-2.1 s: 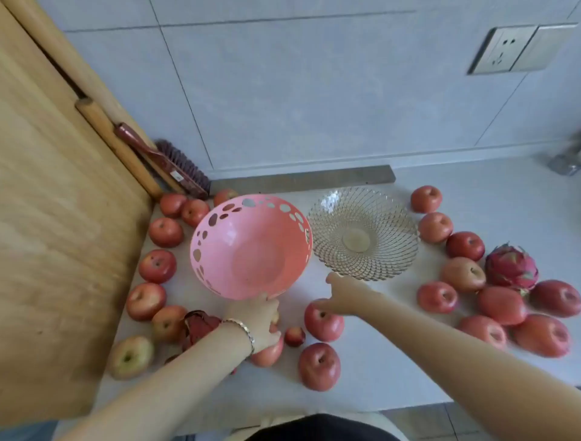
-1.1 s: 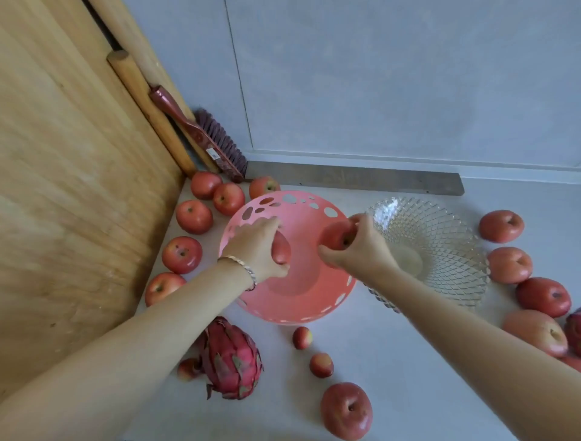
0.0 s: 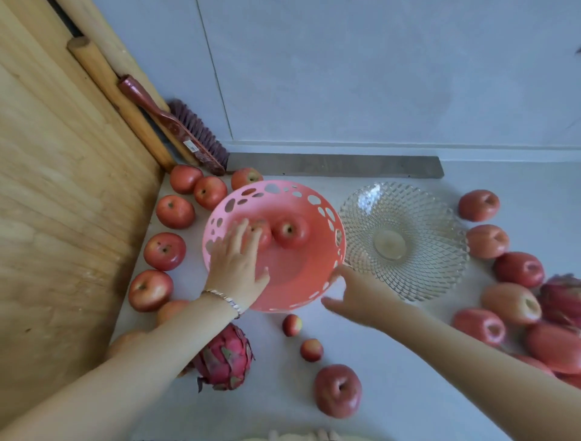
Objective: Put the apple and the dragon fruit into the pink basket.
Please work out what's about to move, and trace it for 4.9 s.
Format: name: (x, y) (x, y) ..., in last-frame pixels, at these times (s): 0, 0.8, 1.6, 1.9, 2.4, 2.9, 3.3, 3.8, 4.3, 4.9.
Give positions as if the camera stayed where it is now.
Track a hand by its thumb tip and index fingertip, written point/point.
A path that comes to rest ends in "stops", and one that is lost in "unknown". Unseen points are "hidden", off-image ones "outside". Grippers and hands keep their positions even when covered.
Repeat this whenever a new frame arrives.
pink plastic basket: (274, 246) (275, 244) (283, 257) stops
dark red apple: (338, 390) (363, 302) (264, 270) (267, 274) (261, 279) (259, 276) (272, 276) (267, 277) (261, 278) (261, 278)
orange-yellow apple: (172, 312) (172, 312) (172, 312) (181, 315) (169, 285) (300, 270) (296, 277) (292, 276) stops
left hand: (264, 265)/(257, 222) (220, 273)/(205, 252) (219, 286)/(211, 248) (173, 318)/(184, 293) (177, 312)/(169, 262) (275, 279)/(264, 244) (279, 295)/(266, 258) (276, 298)/(270, 258) (222, 260)/(214, 235) (174, 297)/(145, 267)
right hand: (320, 298)/(332, 280) (359, 283)/(345, 289) (239, 284)/(277, 263) (261, 287)/(286, 257) (254, 290)/(251, 261) (292, 297)/(293, 249) (303, 290)/(294, 260) (283, 297)/(288, 263) (281, 276)/(278, 254) (177, 261)/(145, 238)

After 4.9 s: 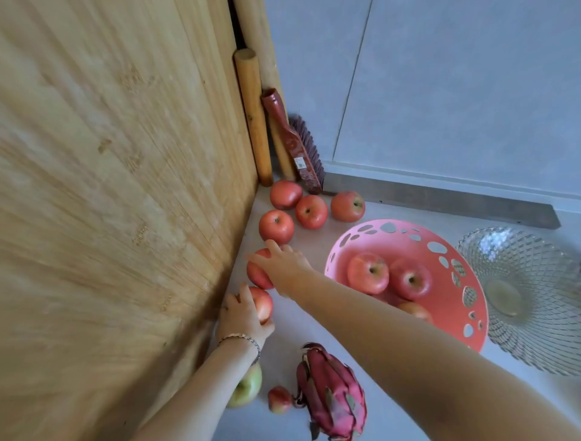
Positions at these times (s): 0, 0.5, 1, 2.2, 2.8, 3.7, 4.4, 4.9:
red and yellow apple: (257, 305) (282, 277) (350, 277) (361, 245) stops
crimson apple: (263, 268) (360, 242) (390, 237) stops
red apple: (276, 226) (276, 226) (276, 226) hidden (280, 223) (310, 277) (408, 323) (413, 348)
red apple: (311, 211) (311, 211) (311, 211) (311, 211) (307, 212) (346, 285) (350, 286) (353, 287)
left hand: (270, 320)/(241, 282) (301, 296)/(271, 253) (368, 300)/(346, 250) (316, 215)/(296, 182) (289, 237)/(278, 205) (323, 298)/(302, 248) (408, 360)/(407, 270) (355, 311)/(352, 267)
right hand: (280, 282)/(249, 252) (353, 273)/(358, 216) (379, 253)/(394, 228) (378, 222)/(372, 196) (303, 227)/(309, 195) (330, 304)/(355, 270) (375, 363)/(378, 280) (399, 373)/(388, 312)

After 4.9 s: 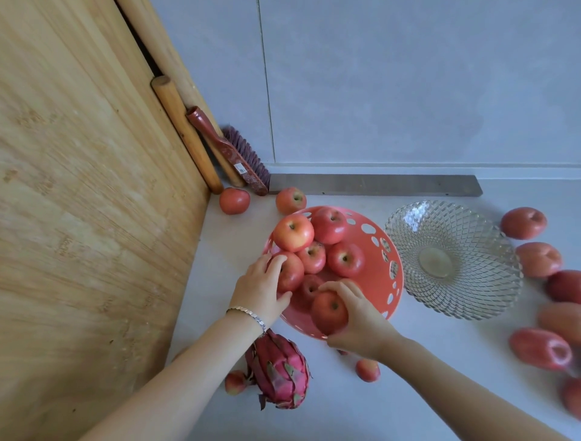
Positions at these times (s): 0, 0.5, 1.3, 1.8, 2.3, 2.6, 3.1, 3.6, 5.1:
red apple: (330, 312) (345, 295) (368, 274) (377, 272) stops
red apple: (234, 201) (234, 201) (234, 201) (234, 201) (234, 201) (234, 201) (234, 201) (234, 201) (306, 298)
yellow-green apple: (194, 364) (194, 364) (194, 364) (194, 364) (225, 316) (302, 317) (332, 312) stops
left hand: (290, 291)/(284, 253) (287, 289)/(283, 255) (286, 287)/(283, 254) (221, 325)/(202, 292) (254, 333)/(226, 294) (323, 335)/(293, 269) (313, 317)/(315, 296) (295, 283)/(301, 271) (327, 321)/(313, 270)
right hand: (327, 337)/(315, 287) (335, 316)/(346, 267) (362, 295)/(362, 255) (326, 291)/(321, 262) (286, 331)/(270, 280) (296, 351)/(292, 285) (326, 336)/(326, 288) (319, 318)/(322, 282) (324, 340)/(317, 293)

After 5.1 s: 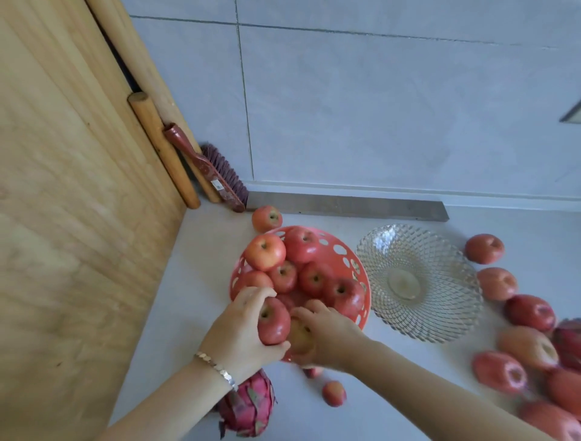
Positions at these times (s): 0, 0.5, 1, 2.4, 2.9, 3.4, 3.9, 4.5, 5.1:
dragon fruit: (247, 404) (247, 404) (247, 404) (247, 404) (247, 404) (247, 404) (247, 404) (247, 404) (246, 387)
red apple: (271, 320) (290, 336) (288, 333) (283, 336) stops
red apple with green top: (267, 219) (267, 219) (267, 219) (298, 205) (332, 257) (348, 257) (346, 258) (341, 258) (341, 258)
yellow-green apple: (300, 337) (322, 331) (322, 329) (328, 333) stops
small red fruit: (334, 394) (334, 394) (334, 394) (334, 394) (334, 394) (334, 394) (334, 394) (334, 394) (359, 392)
left hand: (290, 344)/(280, 292) (302, 386)/(296, 329) (299, 371)/(291, 323) (239, 252)/(252, 251) (249, 237)/(255, 223) (353, 267)/(357, 245) (350, 273)/(360, 247) (319, 330)/(322, 334) (273, 401)/(234, 346)
right hand: (289, 364)/(285, 315) (316, 359)/(308, 312) (316, 357)/(309, 304) (289, 220)/(299, 188) (318, 268)/(331, 231) (323, 295)/(348, 281) (329, 296)/(349, 287) (352, 385)/(363, 362) (343, 404)/(349, 405)

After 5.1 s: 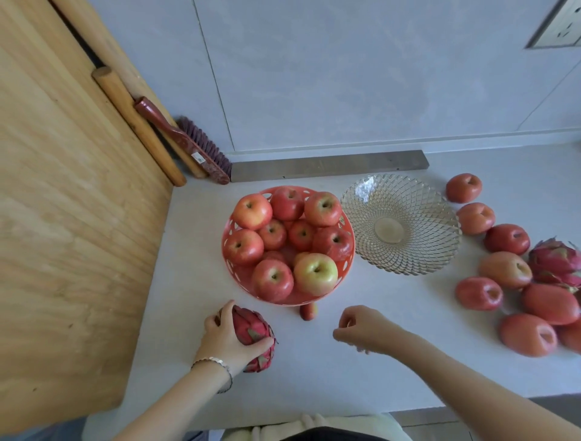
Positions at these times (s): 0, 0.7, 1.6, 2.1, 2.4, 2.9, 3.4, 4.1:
dragon fruit: (251, 338) (254, 238) (277, 234) (291, 237) (292, 239) (292, 239) (283, 235) (283, 235)
small red fruit: (350, 323) hidden hidden (338, 225) (329, 211) (312, 209) (297, 206) (297, 206)
small red-yellow fruit: (309, 311) (309, 311) (309, 311) (309, 311) (309, 311) (309, 311) (309, 311) (341, 309)
small red-yellow fruit: (212, 353) (212, 353) (212, 353) (212, 353) (212, 353) (212, 353) (212, 353) (225, 267)
left hand: (272, 340)/(233, 300) (271, 277)/(236, 188) (289, 271)/(246, 224) (298, 254)/(283, 206) (297, 257)/(286, 217) (296, 254)/(284, 210) (207, 294)/(189, 274) (242, 271)/(229, 257)
right hand: (335, 333)/(341, 334) (245, 259)/(242, 245) (277, 257)/(288, 206) (327, 236)/(322, 226) (317, 210)/(327, 198) (292, 198)/(290, 190) (364, 249)/(355, 252) (330, 318)/(334, 308)

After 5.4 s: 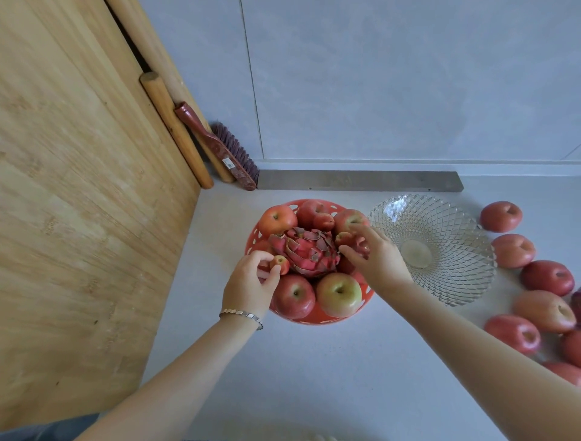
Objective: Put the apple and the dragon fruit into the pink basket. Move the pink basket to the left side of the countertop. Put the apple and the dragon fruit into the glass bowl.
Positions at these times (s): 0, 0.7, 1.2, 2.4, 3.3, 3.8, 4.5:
pink plastic basket: (311, 262) (311, 253) (296, 197) (307, 199) stops
patterned glass bowl: (428, 250) (428, 250) (428, 250) (428, 249) (427, 294) (434, 302) (443, 301)
small red-yellow fruit: (347, 241) (325, 180) stops
small red-yellow fruit: (280, 265) (269, 194) stops
pinkish-red apple: (512, 334) (512, 334) (512, 334) (512, 334) (548, 306) (432, 296) (446, 298)
left hand: (278, 265)/(275, 258) (251, 253)/(274, 266) (251, 190)/(263, 206) (411, 278)/(386, 264) (385, 333)/(374, 310) (386, 333)/(380, 314) (428, 310)/(420, 290)
right hand: (341, 250)/(347, 230) (347, 275)/(329, 293) (330, 206)/(320, 229) (543, 286)/(531, 281) (532, 326)/(538, 282) (418, 315)/(419, 278) (538, 308)/(540, 275)

